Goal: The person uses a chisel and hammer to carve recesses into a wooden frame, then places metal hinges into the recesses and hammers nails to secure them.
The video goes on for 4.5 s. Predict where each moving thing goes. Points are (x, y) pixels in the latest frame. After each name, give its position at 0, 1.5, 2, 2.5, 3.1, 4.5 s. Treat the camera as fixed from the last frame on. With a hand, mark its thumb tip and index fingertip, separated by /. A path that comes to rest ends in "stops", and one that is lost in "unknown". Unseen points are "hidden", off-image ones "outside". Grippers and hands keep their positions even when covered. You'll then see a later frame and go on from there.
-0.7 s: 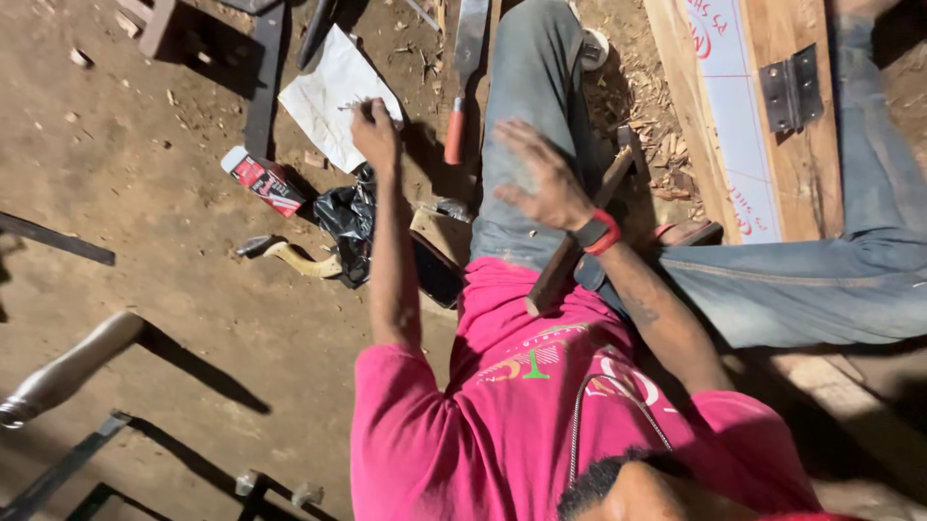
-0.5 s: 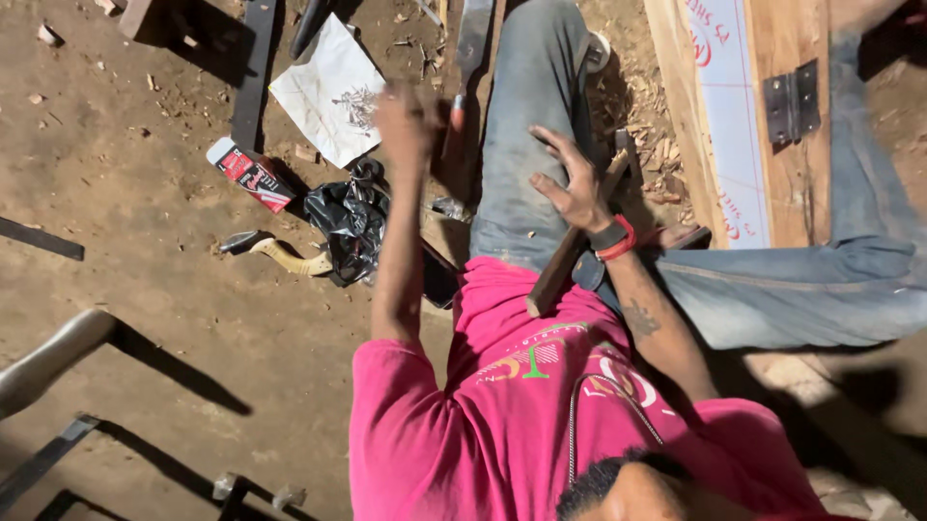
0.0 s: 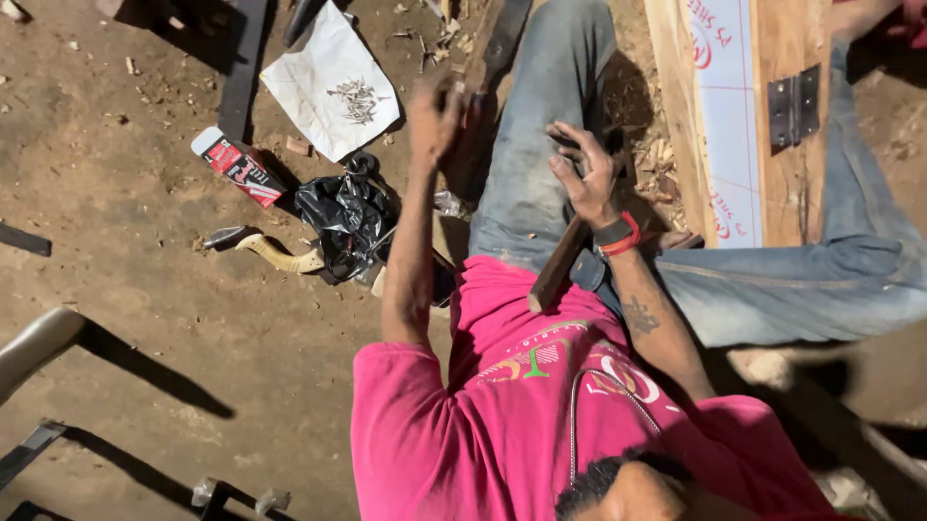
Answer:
small bunch of nails: (569, 153) (586, 146) (584, 146) (567, 112) (584, 120) (582, 114)
left hand: (465, 67)/(447, 36) (411, 26)/(404, 6) (423, 20)/outside (552, 116)/(557, 83) (456, 33)/(450, 15) unknown
right hand: (546, 152)/(553, 112) (565, 130)/(560, 113) (566, 131)/(560, 115) (584, 69)/(546, 65) (600, 77)/(568, 76) (597, 75)/(566, 75)

